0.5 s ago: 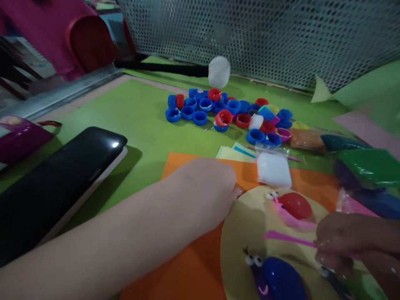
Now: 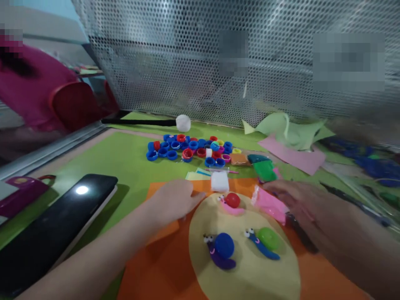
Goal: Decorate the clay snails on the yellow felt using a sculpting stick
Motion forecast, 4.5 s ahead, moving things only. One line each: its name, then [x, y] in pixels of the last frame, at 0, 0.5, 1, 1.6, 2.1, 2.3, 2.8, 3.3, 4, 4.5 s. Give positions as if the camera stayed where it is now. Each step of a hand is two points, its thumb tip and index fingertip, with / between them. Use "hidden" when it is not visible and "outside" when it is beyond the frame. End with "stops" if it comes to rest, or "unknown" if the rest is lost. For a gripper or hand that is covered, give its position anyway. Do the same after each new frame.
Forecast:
pink sculpting stick: [291, 216] [305, 214] [315, 212] [321, 227] [283, 229] [276, 226] [270, 208] [269, 209] [269, 222] [278, 233]
black clay packet: [304, 236] [304, 236] [305, 234] [283, 220] [254, 216] [250, 219] [255, 217] [256, 221] [255, 229] [255, 234]
left hand: [209, 194]/[189, 213] [213, 224]/[188, 212] [210, 197]/[189, 203] [239, 216]/[246, 206] [236, 206]/[237, 168] [233, 208]/[223, 152] [232, 210]/[211, 158] [238, 211]/[206, 165] [234, 219]/[214, 165] [230, 220]/[218, 166]

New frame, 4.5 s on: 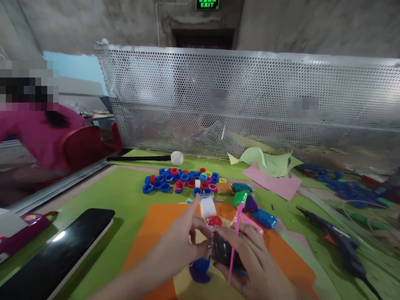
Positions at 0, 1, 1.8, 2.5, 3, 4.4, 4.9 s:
pink sculpting stick: [235, 243] [241, 232] [240, 236] [258, 246] [251, 253] stops
black clay packet: [226, 252] [232, 239] [231, 241] [238, 248] [233, 255] stops
left hand: [210, 243]/[202, 195] [207, 211]/[192, 185] [208, 218]/[200, 186] [218, 233]/[216, 216] [218, 244]/[223, 224] [215, 244]/[212, 192] [216, 248]/[209, 193]
right hand: [222, 262]/[219, 231] [227, 244]/[225, 221] [228, 249]/[225, 224] [234, 252]/[236, 238] [231, 259]/[230, 247] [228, 258]/[226, 247] [228, 262]/[223, 250]

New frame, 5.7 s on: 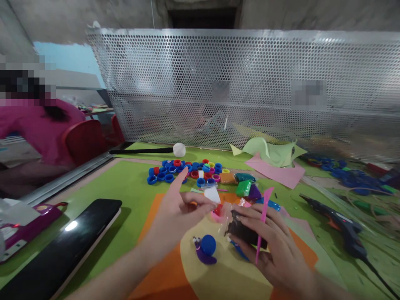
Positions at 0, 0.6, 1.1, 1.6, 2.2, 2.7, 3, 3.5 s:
pink sculpting stick: [261, 226] [255, 225] [252, 228] [251, 229] [251, 229] [262, 200] [280, 192] [279, 196]
black clay packet: [245, 231] [241, 230] [239, 232] [237, 234] [238, 234] [254, 208] [272, 200] [279, 230]
left hand: [215, 206]/[185, 171] [213, 214]/[205, 171] [212, 216]/[209, 170] [214, 223]/[211, 175] [214, 225]/[209, 175] [213, 209]/[200, 171] [214, 213]/[200, 173] [216, 209]/[202, 176]
right hand: [240, 233]/[238, 222] [238, 233]/[235, 223] [235, 235]/[231, 224] [236, 237]/[231, 226] [235, 237]/[231, 226] [250, 206]/[250, 197] [266, 199]/[269, 189] [270, 206]/[270, 197]

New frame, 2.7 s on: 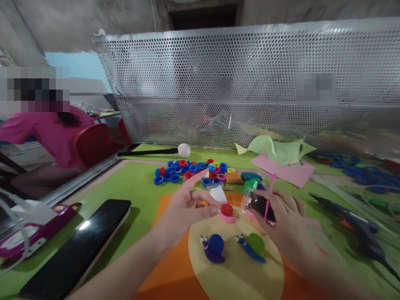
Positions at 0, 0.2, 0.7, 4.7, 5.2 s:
pink sculpting stick: [269, 198] [288, 190] [286, 194] hidden hidden
black clay packet: [261, 207] [280, 198] [288, 228] hidden hidden
left hand: [220, 207]/[206, 170] [222, 211]/[206, 172] [222, 208]/[207, 175] [228, 215]/[225, 189] [226, 206]/[223, 189]
right hand: [257, 205]/[257, 195] [273, 198]/[276, 187] [278, 204]/[277, 195] unknown

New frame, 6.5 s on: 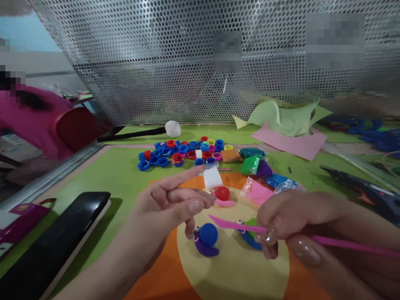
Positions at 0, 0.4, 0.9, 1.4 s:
pink sculpting stick: [306, 238] [306, 239] [303, 226] [282, 214]
left hand: [208, 201]/[204, 171] [212, 209]/[208, 171] [217, 211]/[215, 182] [215, 216]/[219, 190]
right hand: [293, 237]/[281, 240] [296, 240]/[279, 242] [272, 221]/[263, 223] [272, 208]/[268, 219]

